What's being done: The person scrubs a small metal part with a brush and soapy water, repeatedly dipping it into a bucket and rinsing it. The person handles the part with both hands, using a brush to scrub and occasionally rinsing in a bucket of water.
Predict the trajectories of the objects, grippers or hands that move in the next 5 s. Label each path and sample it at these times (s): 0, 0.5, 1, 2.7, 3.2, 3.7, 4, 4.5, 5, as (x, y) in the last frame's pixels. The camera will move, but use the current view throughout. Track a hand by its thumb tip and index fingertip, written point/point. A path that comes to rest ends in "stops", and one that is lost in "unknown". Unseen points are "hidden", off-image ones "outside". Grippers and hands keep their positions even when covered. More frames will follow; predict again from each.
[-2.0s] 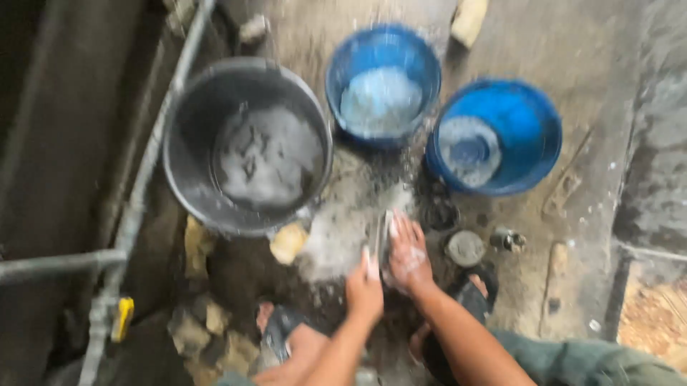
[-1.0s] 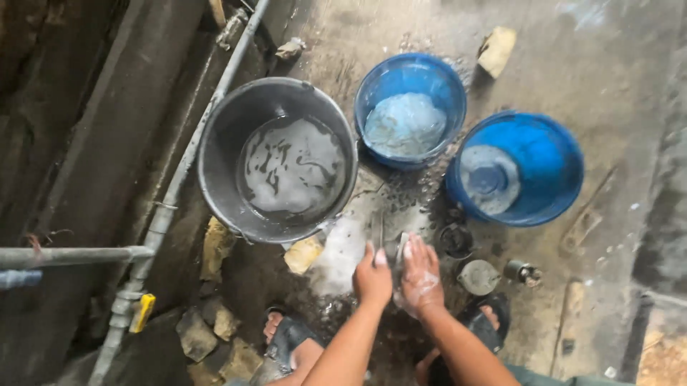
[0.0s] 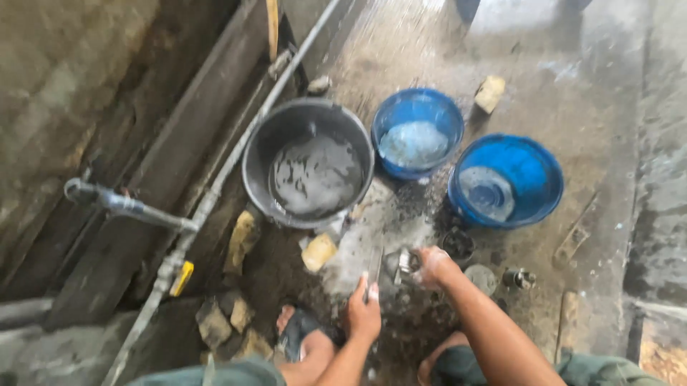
silver metal motor housing: (401, 267) (409, 273) (404, 271) hidden (387, 267) (395, 266) (402, 255) (404, 256) (407, 258)
wooden-handled wire brush: (376, 277) (393, 271) (390, 288) hidden (358, 250) (364, 262) (375, 244) (384, 250) (391, 250)
left hand: (372, 291)/(366, 278) (384, 275)/(374, 265) (390, 299)/(378, 285) (370, 227)/(367, 220) (368, 256)/(362, 251) (384, 263)/(375, 258) (387, 258)/(379, 246) (391, 264)/(371, 248) (390, 270)/(382, 257)
right hand: (412, 277)/(411, 259) (410, 289)/(411, 277) (417, 282)/(420, 272) unknown

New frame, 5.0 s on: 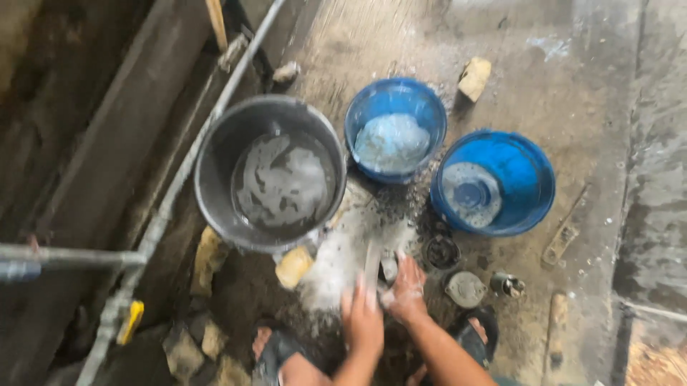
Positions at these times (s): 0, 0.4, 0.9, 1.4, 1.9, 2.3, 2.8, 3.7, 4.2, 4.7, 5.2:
silver metal motor housing: (390, 272) (391, 272) (382, 274) (382, 271) (390, 272) (391, 270) (390, 267) (384, 262) (397, 235) (383, 219) (381, 221)
wooden-handled wire brush: (371, 270) (373, 272) (383, 291) (394, 272) (384, 250) (391, 242) (373, 255) (324, 258) (345, 280) stops
left hand: (370, 294)/(361, 278) (372, 293)/(363, 283) (373, 311)/(371, 290) (385, 297)/(380, 278) (375, 266)/(373, 256) (378, 255)/(378, 251) (372, 291)/(363, 273) (345, 261)/(339, 253) (301, 209)/(300, 204) (324, 186)/(338, 202) (279, 182)/(275, 190)
right hand: (382, 288)/(401, 253) (385, 295)/(400, 255) (379, 296)/(400, 263) (385, 282)/(402, 260) (389, 295)/(400, 257) (386, 299)/(399, 258) (389, 292)/(400, 255) (373, 284)/(404, 252) (420, 230)/(397, 224) (400, 217)/(387, 217) (414, 217)/(385, 203)

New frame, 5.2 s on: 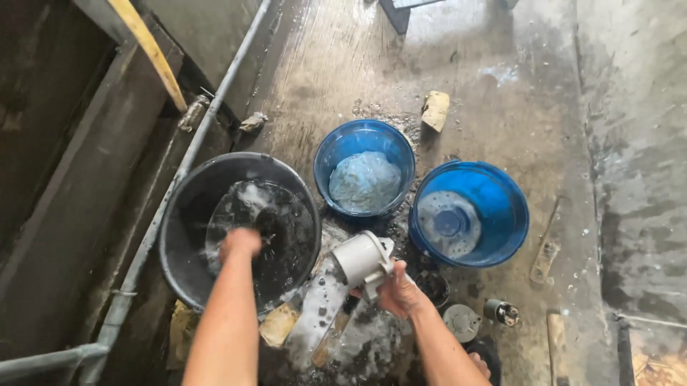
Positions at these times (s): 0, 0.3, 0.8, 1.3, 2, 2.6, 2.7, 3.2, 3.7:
silver metal motor housing: (364, 262) (347, 260) (361, 273) (368, 308) (393, 280) (384, 284) (381, 284) (378, 278) (378, 277)
wooden-handled wire brush: (336, 328) (336, 328) hidden hidden (340, 326) (364, 175) (357, 164) (356, 161) (326, 314)
left hand: (257, 228)/(254, 236) (319, 240)/(329, 251) (372, 298)/(341, 243) (344, 309)/(366, 300) (344, 351)/(331, 331) (345, 209)/(346, 188) (343, 182)/(343, 177) (347, 173)/(343, 173) outside/(304, 346)
right hand: (396, 255)/(366, 241) (357, 259)/(354, 247) (388, 246)/(353, 256) (392, 299)/(355, 293) (413, 281)/(374, 266) (398, 289)/(379, 271) (395, 287)/(373, 272) (387, 280)/(369, 268) (389, 272)/(366, 263)

